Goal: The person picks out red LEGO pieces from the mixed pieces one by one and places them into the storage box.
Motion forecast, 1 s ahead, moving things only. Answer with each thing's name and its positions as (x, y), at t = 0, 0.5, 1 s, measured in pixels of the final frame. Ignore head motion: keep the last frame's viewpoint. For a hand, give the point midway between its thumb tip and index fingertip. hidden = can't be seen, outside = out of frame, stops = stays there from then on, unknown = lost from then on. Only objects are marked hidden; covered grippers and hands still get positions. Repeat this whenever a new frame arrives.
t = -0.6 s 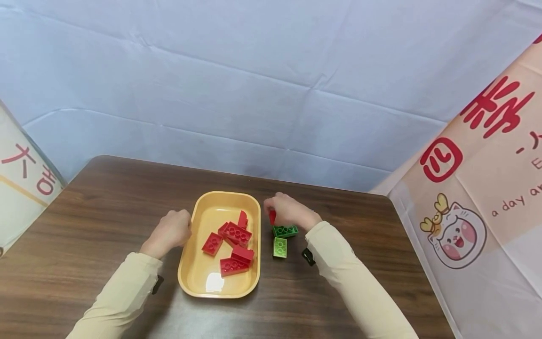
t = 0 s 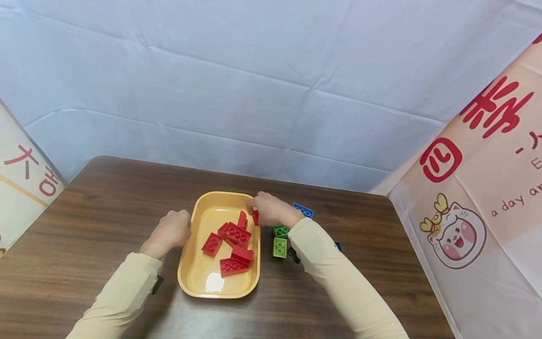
red LEGO brick: (256, 217) (244, 221) hidden

